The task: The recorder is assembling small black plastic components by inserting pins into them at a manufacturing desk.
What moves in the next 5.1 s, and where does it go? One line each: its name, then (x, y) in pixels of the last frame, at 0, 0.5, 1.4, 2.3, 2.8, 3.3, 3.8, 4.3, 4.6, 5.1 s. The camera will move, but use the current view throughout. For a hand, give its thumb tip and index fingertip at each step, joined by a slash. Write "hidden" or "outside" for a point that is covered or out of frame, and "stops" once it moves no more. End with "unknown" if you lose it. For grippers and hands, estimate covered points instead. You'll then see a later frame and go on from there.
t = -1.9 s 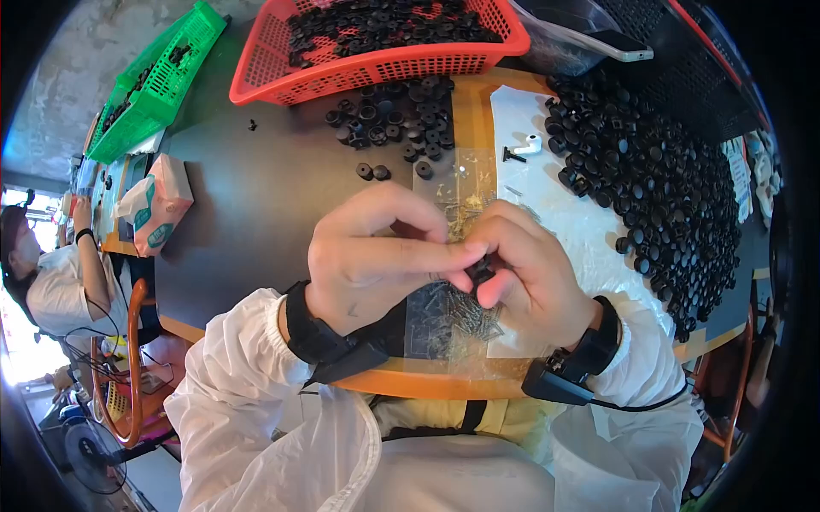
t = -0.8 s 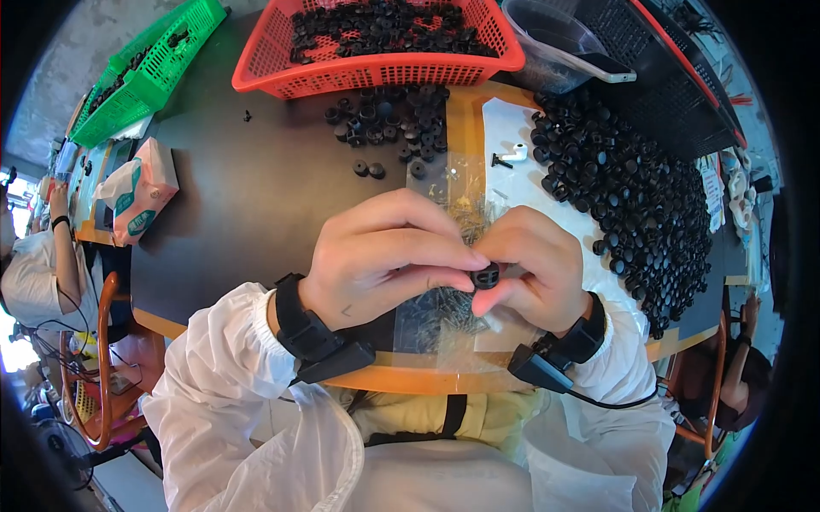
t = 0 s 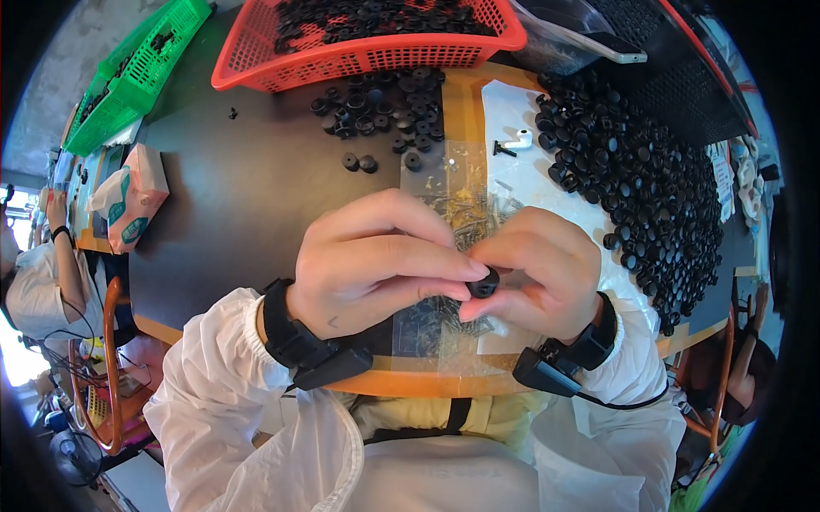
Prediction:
black plastic wheel assembly: (483, 283) (488, 298) (491, 292) (479, 305) (479, 309) hidden hidden hidden hidden hidden
white wireless earbud: (520, 140) (520, 140) (520, 140) (520, 140) (520, 140) (520, 140) (520, 140) (500, 153) (507, 163) (507, 171)
left hand: (462, 301)/(471, 273) (461, 311)/(470, 269) (471, 314)/(491, 265) (456, 346)/(481, 280) (455, 352)/(475, 285) (439, 253)/(453, 226) (438, 242)/(460, 233) (441, 245)/(466, 238) (439, 249)/(465, 239) (444, 258)/(469, 249)
right hand: (455, 315)/(472, 263) (457, 335)/(494, 289) (522, 312)/(458, 292) (507, 315)/(447, 294) (499, 314)/(457, 302) (585, 149)/(595, 119) (529, 157)/(528, 121) (518, 163)/(525, 150) (526, 154)/(527, 137) (522, 191)/(519, 158)

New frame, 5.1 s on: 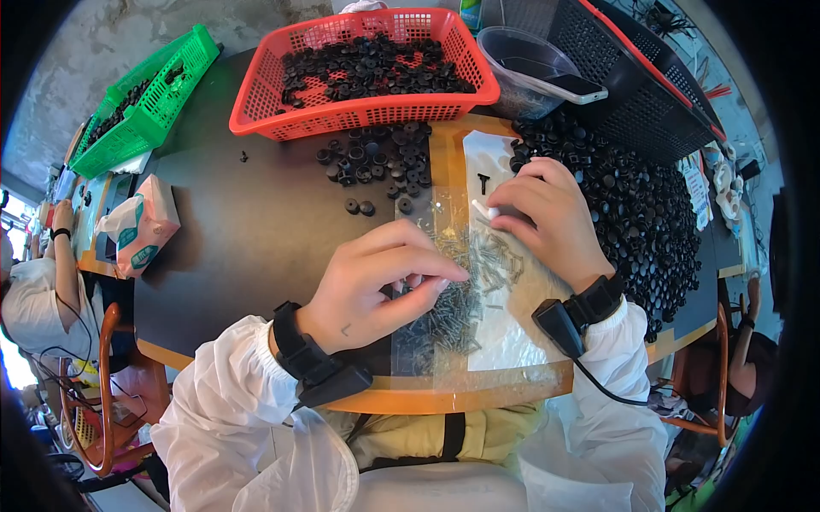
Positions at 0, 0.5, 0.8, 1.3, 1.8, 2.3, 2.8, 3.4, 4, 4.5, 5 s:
small black plastic wheel: (351, 206) (351, 206) (351, 206) (351, 206) (351, 206) (351, 206) (351, 206) (351, 203) (409, 222) (428, 249) (437, 256)
right hand: (502, 227)/(498, 198) (502, 208)/(503, 190) (492, 213)/(497, 191) (498, 222)/(497, 189) (518, 260)/(511, 198) (501, 283)/(504, 207) (504, 275)/(513, 195) (488, 242)/(465, 229) (473, 251)/(474, 237) (458, 267)/(457, 246) (463, 266)/(453, 243)

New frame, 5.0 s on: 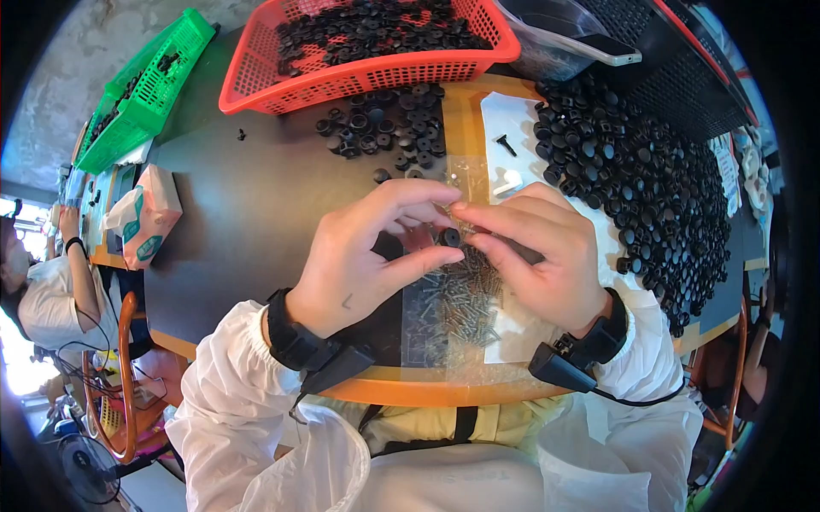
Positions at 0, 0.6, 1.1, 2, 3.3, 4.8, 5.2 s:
white wireless earbud: (510, 180) hidden hidden (520, 170) (493, 241) (481, 221) (474, 225)
small black plastic wheel: (450, 238) (464, 253) (457, 239) (445, 229) (456, 256) hidden hidden
small metal pin: (464, 227) (467, 245) (462, 235) (450, 223) hidden hidden hidden
left hand: (448, 259)/(448, 196) (460, 276)/(456, 187) (453, 260)/(445, 172) (442, 245)/(432, 159) (456, 271)/(482, 220) (447, 248)/(456, 206) (449, 243)/(450, 218)
right hand: (481, 247)/(469, 222) (481, 250)/(476, 234) (510, 222)/(502, 197) (525, 187)/(529, 142) (494, 246)/(492, 163) (491, 240)/(495, 167) (478, 252)/(491, 182)

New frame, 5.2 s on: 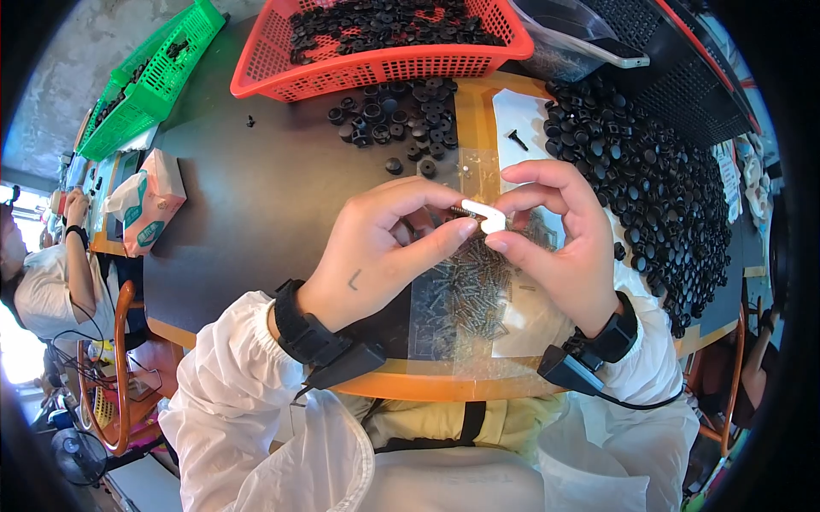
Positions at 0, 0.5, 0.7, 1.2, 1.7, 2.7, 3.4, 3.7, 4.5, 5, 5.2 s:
white wireless earbud: (487, 215) (490, 210) (503, 196) (493, 206) (498, 209) (538, 127) stops
small black plastic wheel: hidden hidden hidden hidden hidden hidden (468, 225) (473, 231) (500, 202) (494, 204) (488, 210)
small metal pin: (461, 211) (463, 205) (483, 197) (479, 214) (481, 210) (475, 218) hidden hidden hidden hidden hidden
left hand: (460, 234)/(461, 209) (455, 218)/(463, 202) (455, 212)/(470, 189) (453, 225)/(459, 210) (456, 223)/(461, 203) (457, 232)/(463, 215) (461, 243)/(455, 164) (460, 243)/(458, 157) (414, 184)/(424, 157) (429, 217)/(437, 197) (434, 220)/(435, 207)
right hand: (490, 243)/(504, 174) (491, 237)/(507, 175) (502, 223)/(521, 162) (501, 228)/(511, 172) (509, 224)/(508, 160) (548, 144)/(551, 98) (488, 247)/(483, 211) (482, 257)/(475, 218) (497, 220)/(509, 194) (498, 220)/(493, 178) (493, 227)/(487, 181)

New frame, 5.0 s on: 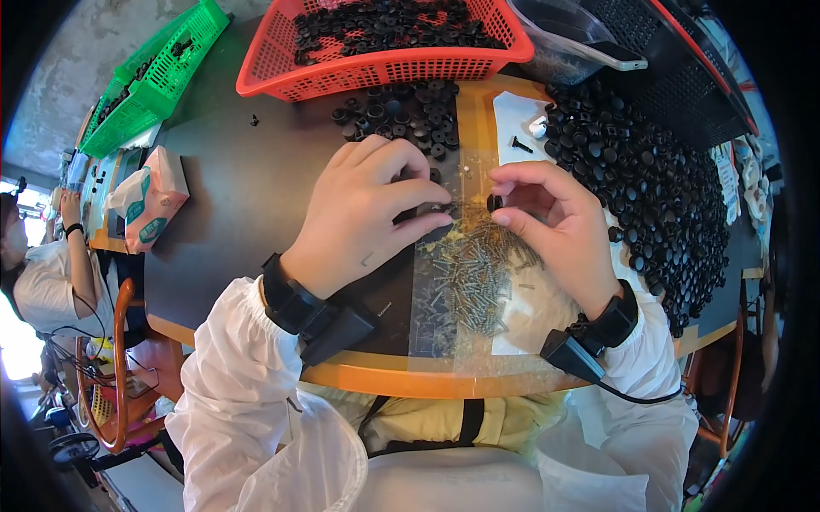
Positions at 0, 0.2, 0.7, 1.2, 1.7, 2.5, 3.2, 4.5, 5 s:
white wireless earbud: (538, 127) (538, 127) (538, 127) (538, 127) (538, 127) (538, 127) (533, 128) (559, 127) (556, 130)
small black plastic wheel: (495, 204) (488, 210) (489, 209) (480, 226) (479, 237) (465, 242) (468, 231) (470, 238) (470, 240)
left hand: (431, 217)/(439, 197) (435, 219)/(436, 206) (431, 200)/(443, 178) (453, 239)/(470, 218) (449, 242)/(469, 223) (459, 260)/(475, 221) (460, 250)/(478, 211) (459, 256)/(480, 221) (460, 258)/(480, 223)
right hand: (498, 219)/(494, 178) (493, 226)/(487, 181) (492, 228)/(488, 184) (486, 239)/(481, 194) (484, 251)/(478, 203) (480, 247)/(475, 189) (542, 125)/(528, 101) (561, 135)/(563, 113) (568, 135)/(572, 127)

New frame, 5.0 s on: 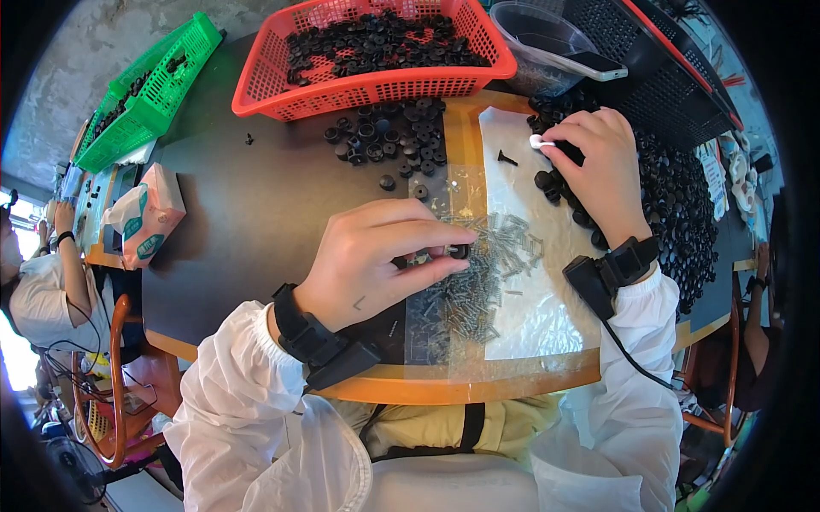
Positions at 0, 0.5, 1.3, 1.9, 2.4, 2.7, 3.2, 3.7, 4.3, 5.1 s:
small black plastic wheel: (459, 251) (460, 253) (457, 254) (456, 254) (452, 240) (461, 236) (472, 202) (469, 209) (461, 220) (469, 216)
small black plastic wheel: (387, 182) (387, 182) (387, 182) (387, 182) hidden hidden hidden (382, 186) (435, 220) hidden
left hand: (451, 269)/(468, 234) (450, 270)/(470, 237) (448, 271)/(468, 238) (447, 272)/(467, 239) (442, 253)/(461, 218) (443, 258)/(458, 212) (410, 207)/(420, 181) (378, 196)/(375, 173) (425, 235)/(429, 203) (388, 192)/(393, 166)
right hand: (552, 146)/(556, 138) (562, 135)/(567, 131) (583, 151)/(558, 134) (581, 151)/(555, 133) (484, 230)/(470, 189) (469, 251)/(459, 219) (474, 220)/(479, 193) (470, 227)/(474, 203) (463, 237)/(469, 208) (468, 234)/(474, 205)

